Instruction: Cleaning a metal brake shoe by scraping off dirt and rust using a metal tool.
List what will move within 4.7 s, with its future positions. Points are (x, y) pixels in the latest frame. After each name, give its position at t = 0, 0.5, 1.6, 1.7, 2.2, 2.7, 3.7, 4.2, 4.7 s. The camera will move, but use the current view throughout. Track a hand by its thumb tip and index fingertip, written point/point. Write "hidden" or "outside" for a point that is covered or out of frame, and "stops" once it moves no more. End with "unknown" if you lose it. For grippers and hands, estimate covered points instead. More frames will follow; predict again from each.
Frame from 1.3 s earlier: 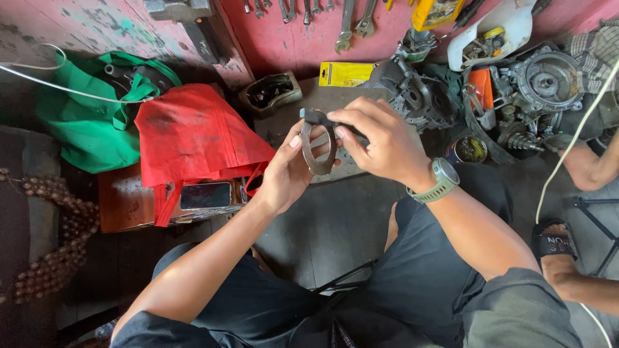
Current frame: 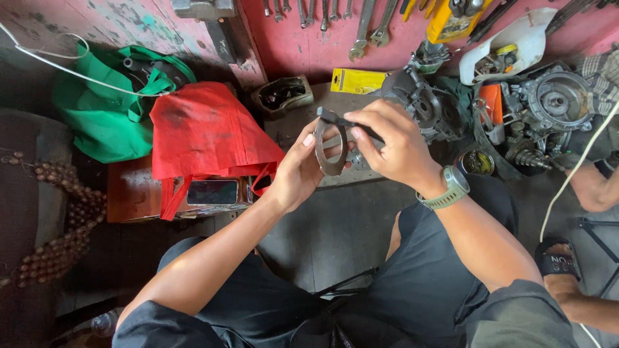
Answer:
flat metal ring: (331, 144) (331, 141) (331, 144) (332, 144) (330, 151) (327, 158) (316, 168) stops
dark flat metal scraping tool: (352, 127) (354, 126) (350, 131) (348, 129) (348, 136) (345, 140) (333, 148) stops
left hand: (311, 137)/(332, 114) (319, 143)/(329, 110) (323, 150)/(325, 107) (323, 150)/(325, 109) (325, 161)/(322, 113) (325, 171)/(313, 121) (317, 182)/(302, 135) stops
right hand: (354, 128)/(345, 117) (354, 129)/(343, 118) (354, 132)/(341, 124) (352, 129)/(341, 121) (351, 137)/(340, 129) (350, 140)/(338, 134) (338, 147)/(328, 143) stops

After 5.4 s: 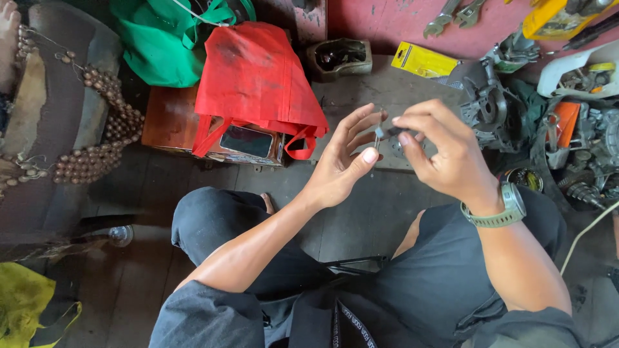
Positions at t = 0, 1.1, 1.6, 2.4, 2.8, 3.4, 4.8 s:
dark flat metal scraping tool: (400, 131) (404, 131) (407, 132) (408, 131) (407, 124) (409, 120) (406, 125)
left hand: (374, 155)/(371, 105) (377, 155)/(374, 104) (384, 160)/(377, 105) (385, 159)/(375, 104) (384, 156)/(375, 104) (385, 158)/(374, 103) (391, 165)/(381, 107)
right hand: (402, 133)/(390, 123) (405, 130)/(395, 121) (405, 134)/(396, 124) (407, 131)/(399, 122) (410, 124)/(398, 116) (411, 121)/(396, 111) (406, 124)/(393, 116)

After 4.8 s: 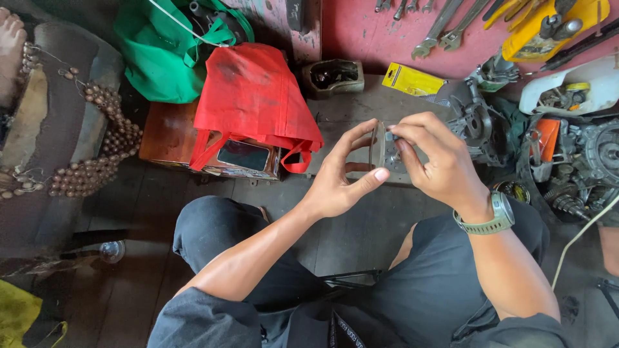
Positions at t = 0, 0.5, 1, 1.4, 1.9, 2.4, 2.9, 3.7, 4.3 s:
flat metal ring: (378, 151) (379, 149) (378, 149) (377, 148) (379, 151) (376, 155) (372, 158) stops
dark flat metal scraping tool: (398, 138) (399, 140) (398, 141) (398, 140) (399, 139) (390, 139) (378, 143) (384, 133) (381, 134)
left hand: (385, 175)/(375, 121) (388, 178)/(371, 118) (389, 180)/(370, 118) (388, 181)/(372, 117) (388, 181)/(372, 117) (367, 161)/(375, 122) (349, 150)/(380, 126) (335, 142)/(386, 146) (335, 142)/(383, 143)

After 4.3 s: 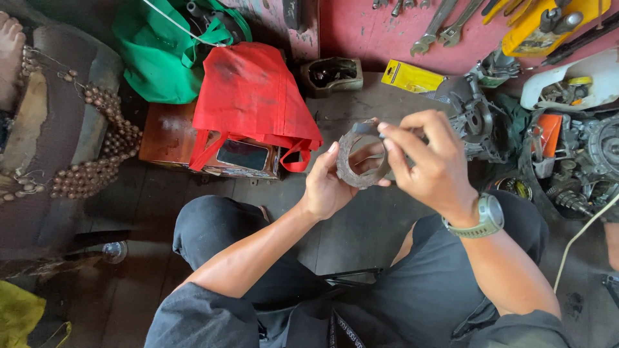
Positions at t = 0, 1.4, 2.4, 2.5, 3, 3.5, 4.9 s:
dark flat metal scraping tool: (377, 131) (373, 133) (367, 142) (362, 154) (370, 160) (368, 175) (376, 173)
left hand: (331, 140)/(379, 140) (332, 140)/(375, 134) (325, 136)/(376, 139) (324, 135)/(376, 137) (326, 133)/(377, 143) (332, 136)/(381, 135) (343, 151)/(367, 125)
right hand: (391, 136)/(382, 128) (384, 138)/(374, 130) (371, 150)/(368, 150) (362, 157)/(361, 160) (366, 154)/(368, 160) (362, 160)/(361, 164) (370, 151)/(371, 154)

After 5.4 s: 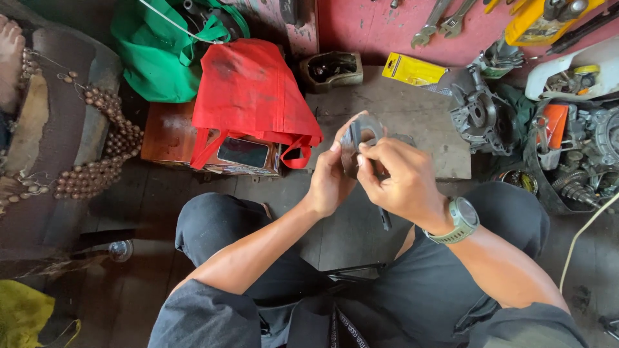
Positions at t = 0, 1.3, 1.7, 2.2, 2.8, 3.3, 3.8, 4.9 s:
dark flat metal scraping tool: (369, 172) (371, 172) (374, 169) (373, 172) (371, 140) (367, 139) (367, 163) (374, 165)
right hand: (361, 154)/(361, 157) (363, 154)/(364, 157) (368, 150)/(368, 151) (365, 153)/(366, 154) (368, 137)/(371, 144) (365, 135)/(368, 144) (363, 146)/(361, 150) (367, 148)/(368, 150)

